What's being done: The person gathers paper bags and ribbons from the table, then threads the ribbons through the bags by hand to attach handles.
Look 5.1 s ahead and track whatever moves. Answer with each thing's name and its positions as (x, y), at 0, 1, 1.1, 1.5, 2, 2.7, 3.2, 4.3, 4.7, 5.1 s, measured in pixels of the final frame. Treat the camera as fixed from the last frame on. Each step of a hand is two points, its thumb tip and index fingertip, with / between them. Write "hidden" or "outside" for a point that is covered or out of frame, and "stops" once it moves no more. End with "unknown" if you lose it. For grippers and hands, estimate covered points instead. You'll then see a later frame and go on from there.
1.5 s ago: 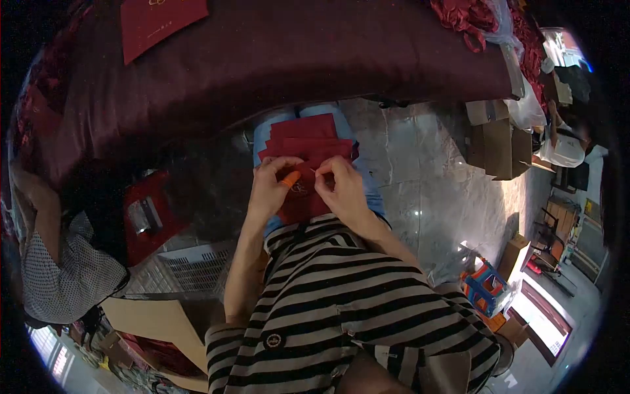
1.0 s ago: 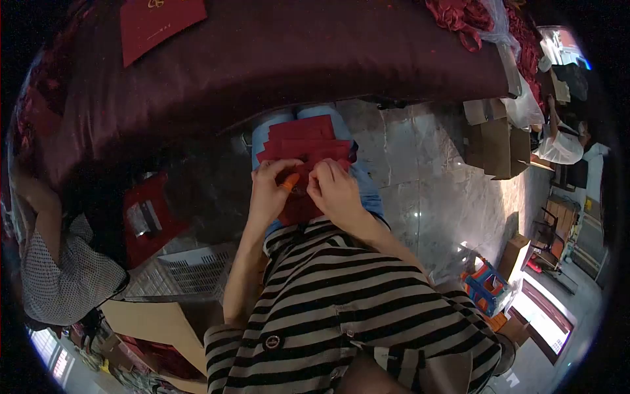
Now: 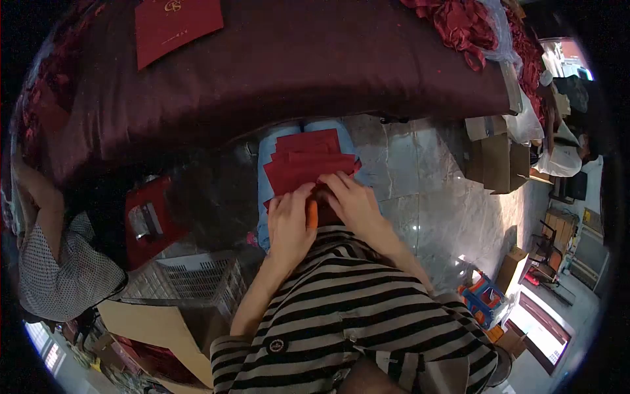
red paper bag with gold logo: (323, 209) (308, 208) (313, 206) (322, 202) (319, 204) (321, 201) (305, 204) (303, 203) (301, 211) (302, 215)
red satin ribbon: hidden (326, 197) (333, 199) (365, 185) (359, 180) (351, 180) (341, 175) (344, 178) (343, 173) (342, 172)
left hand: (308, 202)/(312, 187) (286, 164)/(289, 161) (288, 164)/(291, 159) (302, 177)/(296, 160) (288, 199)/(292, 178) (307, 192)/(325, 174) (295, 196)/(297, 178) (297, 194)/(300, 182) (331, 148)/(333, 135) (329, 161)/(330, 149)
right hand: (327, 194)/(324, 178) (332, 219)/(324, 185) (356, 225)/(341, 188) (455, 230)/(417, 199) (447, 173)/(437, 165) (332, 192)/(329, 183) (319, 196)/(320, 188) (307, 195)/(312, 189) (299, 186)/(303, 174) (299, 180)/(303, 167)

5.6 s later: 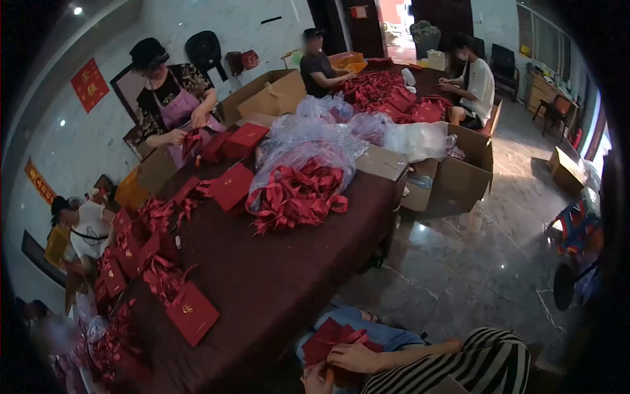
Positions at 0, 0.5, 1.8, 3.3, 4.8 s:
red paper bag with gold logo: (341, 372) (353, 362) (360, 356) (359, 359) (351, 360)
red satin ribbon: (346, 336) hidden hidden (336, 320) hidden
left hand: (339, 348)/(333, 342) (338, 367)/(331, 364) (347, 361)/(331, 357) (380, 370)/(361, 341) (333, 358)/(328, 346)
right hand: (334, 359)/(329, 352) (328, 340)/(322, 324) (342, 359)/(341, 355) (333, 304)/(328, 309) (281, 269)/(277, 264)

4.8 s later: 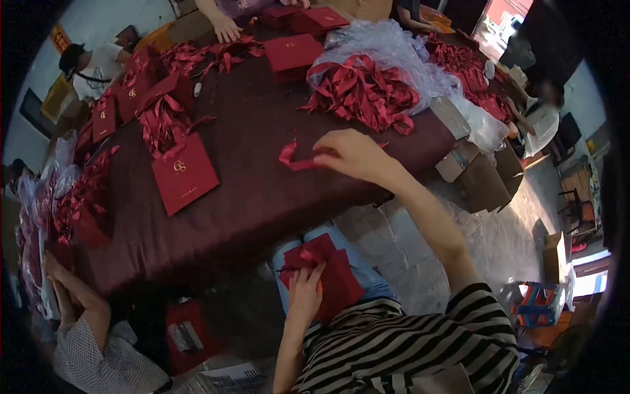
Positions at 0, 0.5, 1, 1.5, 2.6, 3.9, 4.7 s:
red satin ribbon: (307, 163) (349, 152) (389, 188) (309, 262) (312, 261) (325, 269) (371, 259)
left hand: (317, 280)/(319, 265) (322, 284)/(325, 268) (324, 287)/(322, 276) (322, 284)/(319, 271) (326, 290)/(326, 274) (312, 267)/(312, 266) (322, 284)/(325, 271)
right hand: (323, 156)/(320, 150) (274, 143)/(278, 138) (409, 223)/(403, 217) (337, 279)/(337, 274) (338, 281)/(335, 273) (337, 292)/(335, 275) (426, 258)/(405, 242)

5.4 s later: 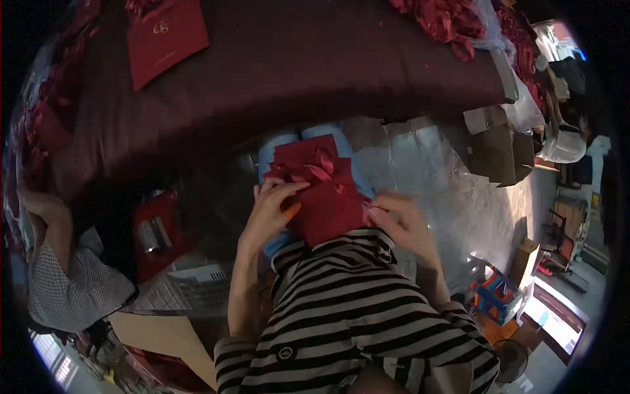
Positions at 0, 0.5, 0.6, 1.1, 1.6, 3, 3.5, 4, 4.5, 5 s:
red paper bag with gold logo: (327, 212) (309, 220) (308, 220) (310, 222) (327, 213) (351, 214) (157, 45) stops
red satin ribbon: (325, 170) (317, 174) (316, 174) (317, 167) (301, 177) (376, 147) (151, 11) (152, 6) (152, 6) hidden
red satin ribbon: hidden hidden hidden hidden hidden hidden hidden hidden outside (349, 157)
left hand: (297, 206)/(304, 185) (295, 207)/(297, 190) (295, 207)/(298, 190) (300, 210)/(303, 192) (313, 204)/(309, 194) (333, 228)/(316, 175) (152, 69)/(135, 43) (179, 93)/(168, 69) (332, 191)/(325, 163) (320, 188)/(319, 166)
right hand: (371, 210)/(369, 213) (310, 207)/(314, 205) (310, 206)/(315, 205) (312, 204)/(321, 202) (321, 163)/(321, 156) (425, 109)/(410, 108) (406, 78)/(394, 76) outside unknown

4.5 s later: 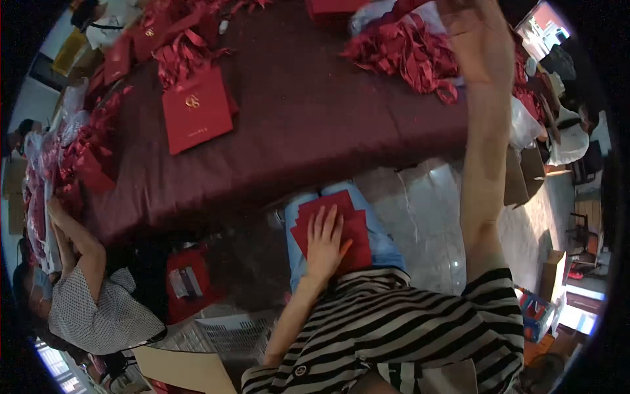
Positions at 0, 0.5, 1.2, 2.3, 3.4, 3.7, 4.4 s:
red paper bag with gold logo: (345, 244) (346, 244) (332, 255) (334, 258) (337, 262) (333, 262) (345, 257)
red satin ribbon: (413, 8) (361, 209) (346, 234) (364, 217) (374, 218) (377, 218) (362, 246)
left hand: (350, 239)/(343, 215) (340, 237)/(338, 219) (326, 239)/(331, 228) (328, 240)/(329, 229) (331, 242)/(334, 241) (328, 239)/(329, 238) (311, 211)/(313, 212)
right hand: outside (367, 224)/(364, 216) (345, 241)/(349, 237) (343, 242)/(346, 237) (339, 252)/(349, 247) (337, 252)/(345, 244) (403, 269)/(382, 267)

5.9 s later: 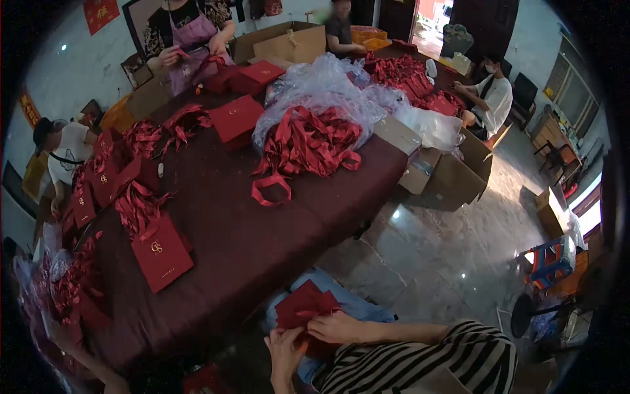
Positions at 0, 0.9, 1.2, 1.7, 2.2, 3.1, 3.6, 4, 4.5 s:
red paper bag with gold logo: (319, 343) (314, 340) (313, 343) (314, 342) (316, 338) (336, 329) (341, 327) (280, 338) (320, 324)
red satin ribbon: (313, 311) (310, 310) (309, 310) (310, 310) (302, 312) (322, 305) (334, 300) (269, 295) hidden
red satin ribbon: (271, 190) (271, 190) (271, 190) (271, 190) (271, 190) (271, 190) (271, 190) (271, 190) (276, 221)
left hand: (303, 342)/(299, 326) (301, 335)/(297, 324) (301, 336)/(299, 325) (302, 340)/(300, 327) (305, 337)/(301, 328) (325, 333)/(312, 327) (338, 342)/(329, 332) (296, 362)/(271, 334) (328, 322)/(313, 298)
right hand: (311, 337)/(314, 332) (312, 330)/(314, 327) (309, 332)/(310, 328) (308, 333)/(310, 328) (309, 334)/(309, 323) (324, 327)/(320, 326) (334, 285)/(333, 288) (303, 214)/(295, 208) (292, 216)/(290, 212)

